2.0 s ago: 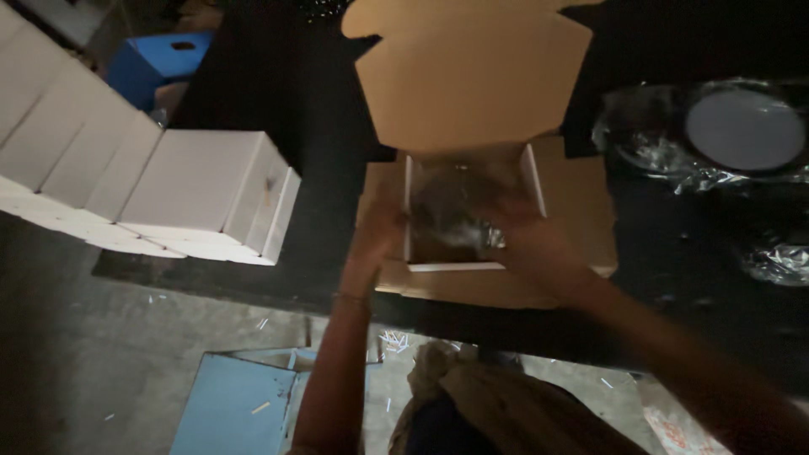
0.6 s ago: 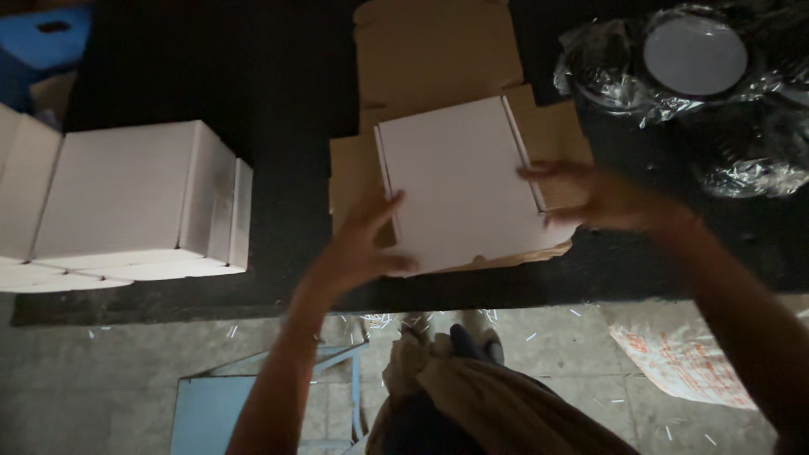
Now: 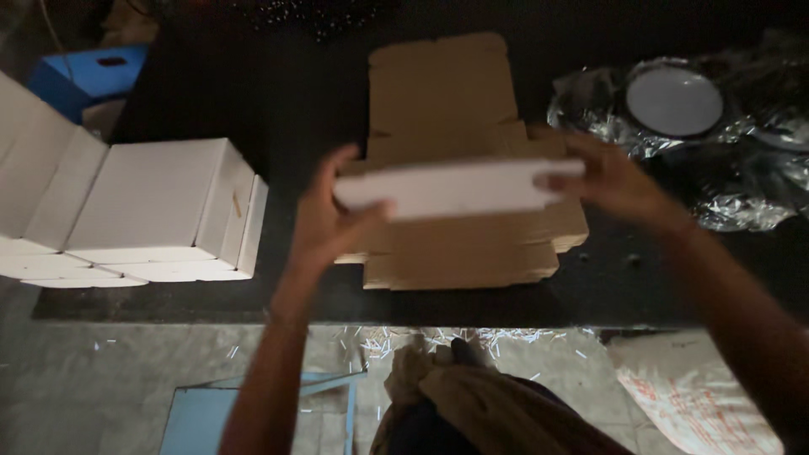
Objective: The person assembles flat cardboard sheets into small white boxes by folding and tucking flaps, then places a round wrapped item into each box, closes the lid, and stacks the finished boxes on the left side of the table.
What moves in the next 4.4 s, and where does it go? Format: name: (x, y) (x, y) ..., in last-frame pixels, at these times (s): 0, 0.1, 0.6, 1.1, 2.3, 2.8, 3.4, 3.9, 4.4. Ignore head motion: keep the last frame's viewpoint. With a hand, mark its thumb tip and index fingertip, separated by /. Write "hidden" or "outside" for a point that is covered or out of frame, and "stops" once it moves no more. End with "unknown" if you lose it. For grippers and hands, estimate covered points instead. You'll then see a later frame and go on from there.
white cardboard box: (458, 188) (453, 157) (452, 133) (457, 132) (452, 145) (468, 128) (472, 142) (458, 184) (467, 209)
left hand: (386, 211)/(351, 160) (384, 166)/(344, 119) (372, 85)/(365, 88) (372, 65)/(371, 83) (382, 129)/(379, 121) (403, 176)/(371, 158) (376, 161)/(375, 167) (362, 187)/(382, 186) (374, 228)/(399, 221)
right hand: (544, 185)/(551, 135) (534, 141)/(542, 100) (555, 78)/(552, 73) (548, 60)/(541, 50) (522, 112)/(520, 94) (514, 166)/(524, 147) (547, 151)/(555, 157) (576, 153)/(575, 150) (549, 258)/(533, 257)

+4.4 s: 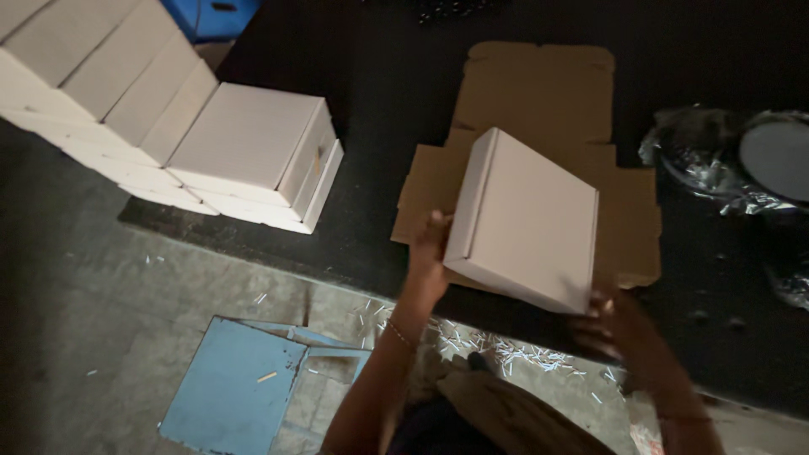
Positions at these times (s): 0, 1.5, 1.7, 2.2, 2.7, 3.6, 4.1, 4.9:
white cardboard box: (525, 221) (297, 115) (275, 116) (246, 120) (247, 122) (219, 134) stops
white cardboard box: (537, 126) (537, 126) (537, 126) (537, 126) (537, 126) (537, 126) (537, 126) (491, 207)
left hand: (436, 217)/(460, 216) (345, 167)/(284, 133) (316, 167)/(258, 141) (313, 169)/(250, 149) (311, 163)/(247, 145) (305, 372)/(279, 376) (322, 257)/(328, 246) (370, 210)/(367, 225)
right hand: (606, 293)/(587, 287) (356, 68)/(378, 56) (328, 79)/(353, 61) (356, 116)/(350, 128) (347, 189)/(350, 193) (478, 387)/(464, 380) (571, 258)/(577, 240) (575, 259)/(627, 243)

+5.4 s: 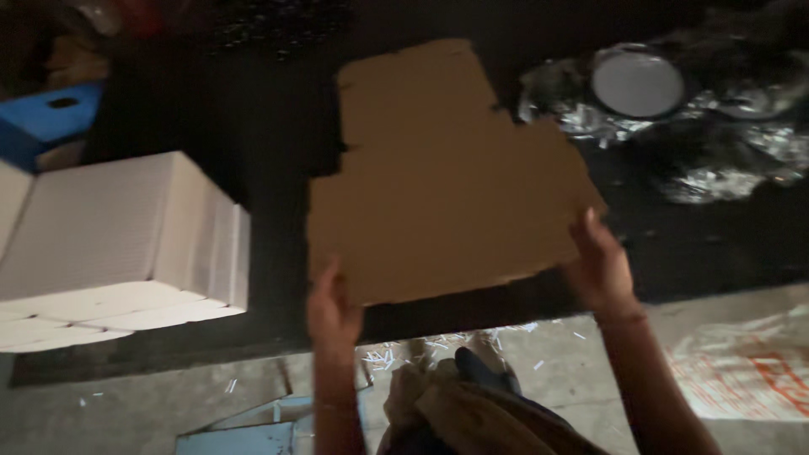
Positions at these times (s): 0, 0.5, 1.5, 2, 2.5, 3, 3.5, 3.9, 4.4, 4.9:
white cardboard box: (442, 202) (419, 183) (425, 193) (433, 197) (435, 191) (422, 187) (420, 204) (433, 203) (426, 185) (424, 182)
left hand: (331, 268)/(329, 254) (399, 253)/(376, 230) (365, 174)/(374, 187) (409, 180)/(409, 165) (349, 155)/(362, 159) (426, 324)/(416, 299) (409, 272)/(412, 240) (341, 163)/(344, 155) (364, 121)/(380, 125) (370, 129)/(377, 139)
right hand: (584, 217)/(567, 211) (499, 241)/(510, 216) (490, 177)/(493, 153) (453, 177)/(456, 154) (546, 120)/(524, 130) (487, 308)/(493, 285) (483, 275)/(465, 261) (480, 242)/(471, 237) (476, 250)/(463, 247) (472, 252)/(460, 247)

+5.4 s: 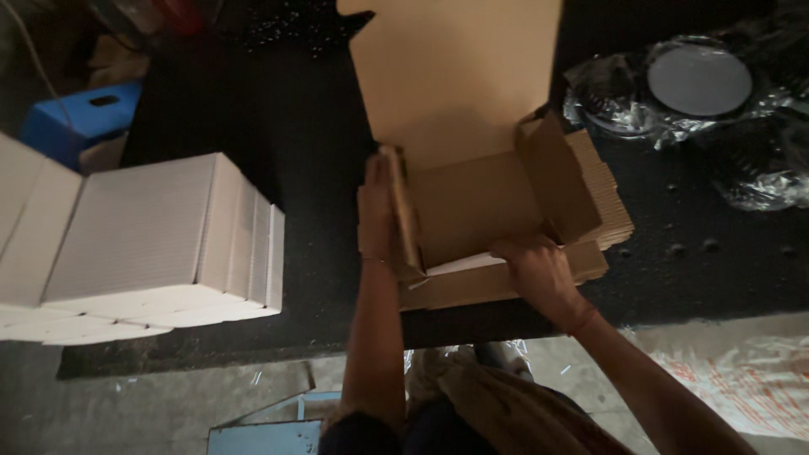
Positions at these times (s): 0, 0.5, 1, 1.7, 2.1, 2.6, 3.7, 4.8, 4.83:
round plastic-wrapped item: (699, 80) (699, 80) (699, 80) (699, 80) (699, 80) (699, 80) (699, 80) (688, 74) (683, 73)
left hand: (395, 159)/(386, 145) (444, 174)/(407, 151) (426, 196)/(403, 189) (410, 199)/(390, 181) (558, 236)/(526, 144) (560, 223)/(532, 139) (544, 163)/(556, 164) (454, 223)/(468, 183) (442, 224)/(449, 183)
right hand: (509, 257)/(495, 250) (509, 258)/(494, 250) (504, 257)/(490, 250) (494, 256)/(486, 248) (583, 163)/(578, 151) (560, 177)/(553, 167) (543, 194)/(549, 189) (687, 125)/(694, 103) (691, 121)/(699, 105)

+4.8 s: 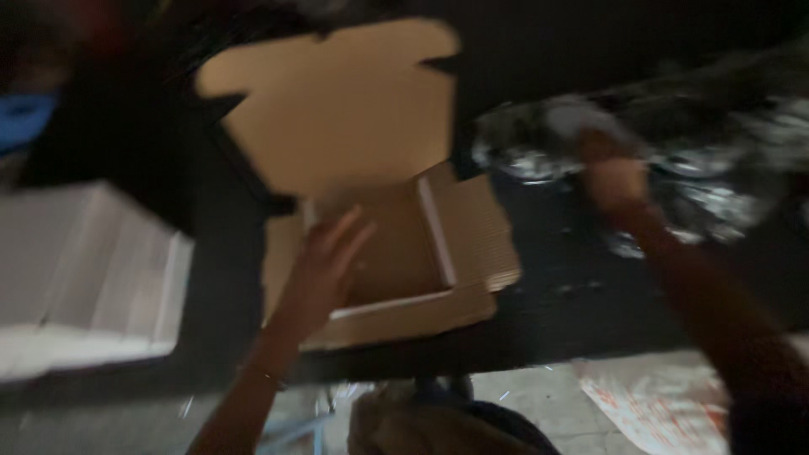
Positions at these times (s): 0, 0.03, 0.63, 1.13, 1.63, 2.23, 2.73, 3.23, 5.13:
white cardboard box: (373, 221) (369, 220) (383, 212) (387, 211) (384, 251) (382, 248) (366, 179) (365, 175) (275, 259)
round plastic-wrapped item: (588, 126) (584, 125) (392, 235) (387, 246) hidden hidden hidden hidden hidden
left hand: (357, 260)/(367, 222) (343, 261)/(347, 222) (295, 201)/(237, 179) (305, 140)/(272, 132) (310, 266)/(316, 238) (331, 311)/(313, 255) (304, 164)/(278, 147) (280, 104)/(276, 128) (166, 291)/(122, 265)
right hand: (592, 171)/(597, 151) (594, 168)/(602, 154) (409, 199)/(410, 186) (446, 114)/(461, 104) (461, 234)/(445, 221) (461, 293)/(460, 238) (451, 139)/(457, 111) (457, 97)/(459, 95) (383, 148)/(384, 140)

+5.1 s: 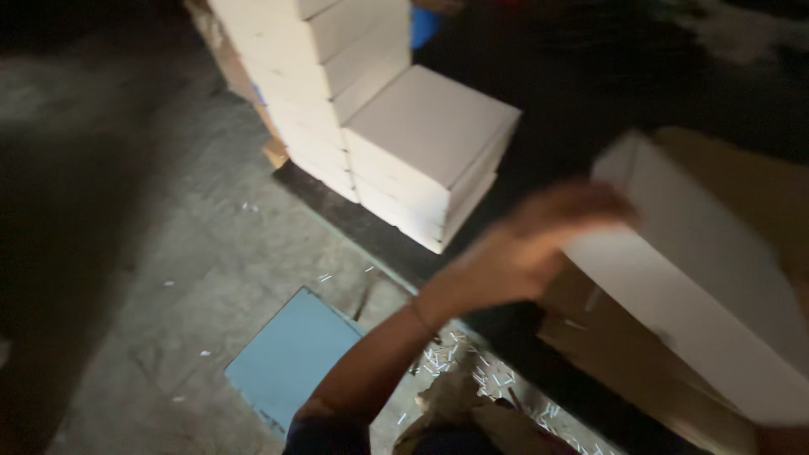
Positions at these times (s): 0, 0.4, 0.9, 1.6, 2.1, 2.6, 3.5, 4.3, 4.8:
white cardboard box: (689, 278) (440, 129) (435, 112) (424, 115) stops
die-cut cardboard box sheet: (645, 354) (645, 354) (645, 354) (645, 354) (652, 304) (685, 319) (665, 306) (656, 306) (657, 304)
left hand: (563, 233)/(607, 206) (492, 216)/(435, 152) (481, 179)/(452, 146) (527, 255)/(513, 221) (525, 293)/(512, 274) (537, 290)/(535, 278) (607, 316)/(616, 289) (635, 268)/(639, 251) (625, 222)/(620, 221)
right hand: (787, 238)/(775, 227) (536, 118)/(537, 110) (517, 98)/(510, 94) (532, 332)/(542, 309) (751, 421)/outside outside (754, 364)/(777, 353) (711, 312)/(728, 295) (778, 290)/(777, 291)

